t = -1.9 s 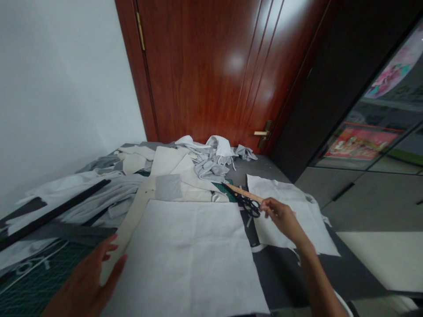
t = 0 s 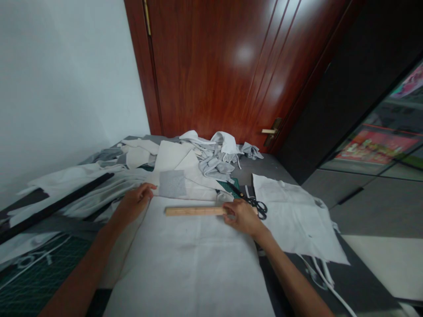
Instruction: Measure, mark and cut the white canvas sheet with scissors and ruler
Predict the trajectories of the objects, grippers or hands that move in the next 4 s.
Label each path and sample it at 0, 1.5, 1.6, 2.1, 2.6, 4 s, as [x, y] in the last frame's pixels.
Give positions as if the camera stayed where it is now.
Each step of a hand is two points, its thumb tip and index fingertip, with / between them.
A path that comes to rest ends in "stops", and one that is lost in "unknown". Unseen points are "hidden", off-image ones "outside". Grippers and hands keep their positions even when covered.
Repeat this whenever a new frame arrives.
wooden ruler: [198, 210] [200, 214] [202, 218] [201, 223] [201, 223] [197, 207]
small gray fabric scrap: [223, 197] [223, 197] [223, 197] [222, 199] [220, 187] hidden
right hand: [226, 215]/[223, 213] [230, 219]/[229, 216] [231, 225]/[229, 222] [221, 203]/[232, 214] [226, 191]/[229, 196] [219, 210]/[222, 205]

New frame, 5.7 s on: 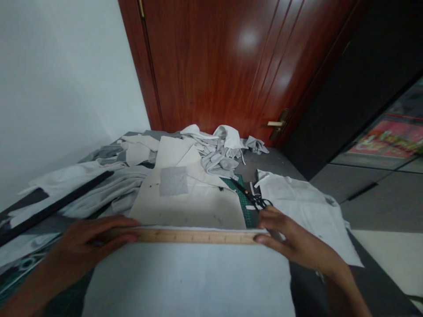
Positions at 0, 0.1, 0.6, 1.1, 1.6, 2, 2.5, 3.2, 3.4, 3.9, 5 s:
wooden ruler: [193, 237] [197, 221] [201, 215] stops
white canvas sheet: [190, 282] [195, 269] [201, 266] [202, 270] [203, 271] stops
pink tailor's chalk: hidden hidden hidden hidden hidden hidden [239, 207] [240, 206] [239, 207] [215, 206] [203, 195]
left hand: [129, 237]/[134, 229] [155, 219]/[156, 216] [170, 214]/[172, 204] [167, 217]/[170, 212] [188, 245]/[193, 226] [187, 244]/[193, 224] [189, 243]/[195, 222] [188, 238]/[194, 218] stops
right hand: [258, 238]/[257, 237] [242, 223]/[248, 228] [235, 214]/[237, 208] [234, 219]/[234, 214] [235, 220]/[235, 216] [236, 222]/[236, 217] [244, 209]/[238, 210] [241, 206]/[236, 204] [239, 208]/[236, 207] [214, 207]/[214, 209] [201, 194]/[201, 197]

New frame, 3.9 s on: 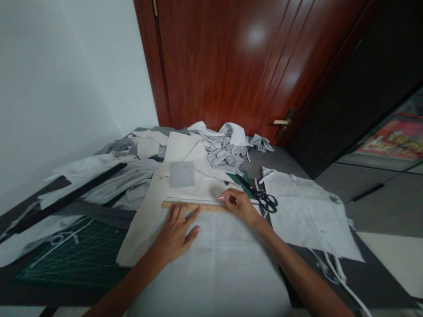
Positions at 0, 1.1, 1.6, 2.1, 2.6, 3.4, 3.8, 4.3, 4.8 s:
pink tailor's chalk: [221, 198] [210, 188] [169, 198] [168, 199] [170, 199] [173, 200] [176, 199] [182, 199] [185, 199]
left hand: [197, 227]/[201, 209] [197, 226]/[201, 209] [197, 230]/[198, 216] [198, 230]/[197, 217] [197, 230]/[197, 220] [197, 228]/[198, 215] [197, 228]/[198, 214] stops
right hand: [221, 199]/[221, 201] [208, 186]/[208, 190] [168, 199]/[168, 199] [167, 201]/[167, 202] [166, 201]/[167, 202] [173, 201]/[174, 202] [175, 204]/[176, 203] [183, 203]/[182, 202] [184, 205]/[185, 202]

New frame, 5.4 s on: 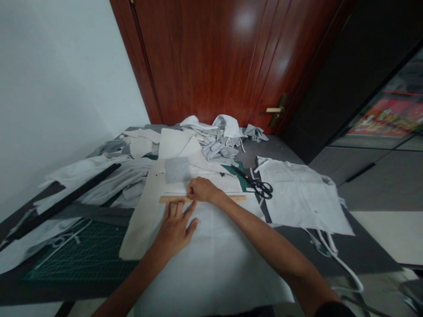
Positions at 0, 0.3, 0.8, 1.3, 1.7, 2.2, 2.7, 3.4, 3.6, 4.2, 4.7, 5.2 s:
pink tailor's chalk: [190, 194] [193, 193] [200, 193] [209, 192] [215, 191] [217, 191] [221, 191] [232, 191] [233, 191] [240, 190] [245, 190] [249, 188]
right hand: [191, 197]/[190, 196] [194, 196]/[193, 196] [199, 197]/[199, 196] [210, 196]/[209, 196] [215, 196]/[215, 195] [217, 196]/[217, 196] [220, 196]/[220, 197] [233, 196]/[232, 196] [234, 196]/[232, 196] [240, 195]/[239, 196] [245, 195]/[243, 196] [248, 189]/[248, 190]

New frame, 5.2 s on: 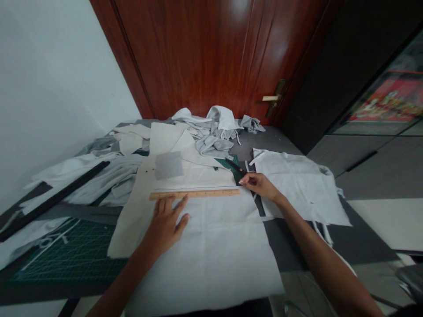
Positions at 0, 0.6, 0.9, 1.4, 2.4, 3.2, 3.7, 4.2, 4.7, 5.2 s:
wooden ruler: [195, 194] [194, 193] [194, 194] [194, 194] [173, 199] stops
white canvas sheet: [201, 240] [201, 240] [200, 242] [201, 242] [177, 246] [175, 242] stops
pink tailor's chalk: [242, 181] [242, 181] [243, 180] [239, 186] [217, 199] [224, 192] [223, 188] [220, 189] [211, 192] [209, 193]
left hand: [186, 214]/[187, 198] [174, 207]/[173, 191] [153, 206]/[144, 204] [150, 208]/[143, 215] [133, 210]/[127, 212] [193, 205]/[206, 202] stops
right hand: [240, 183]/[241, 184] [241, 180]/[242, 182] [241, 180]/[242, 181] [239, 186]/[239, 188] [217, 202]/[216, 202] [223, 192]/[222, 193] [222, 188]/[222, 190] [220, 190]/[219, 192] [210, 194]/[209, 195] [210, 195]/[208, 197]

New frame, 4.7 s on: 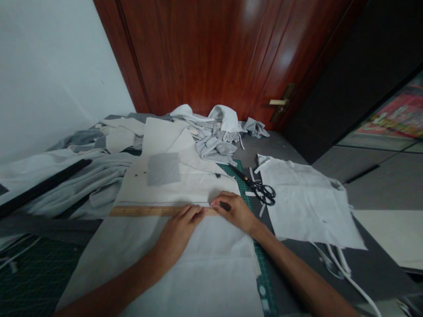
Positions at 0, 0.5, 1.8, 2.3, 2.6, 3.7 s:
pink tailor's chalk: [213, 204] [212, 206] [217, 205] [219, 206] [220, 205] [225, 205]
right hand: [213, 207]/[211, 208] [212, 207]/[210, 210] [218, 207]/[216, 210] [219, 207]/[218, 210] [220, 207]/[219, 209] [226, 207]/[225, 209]

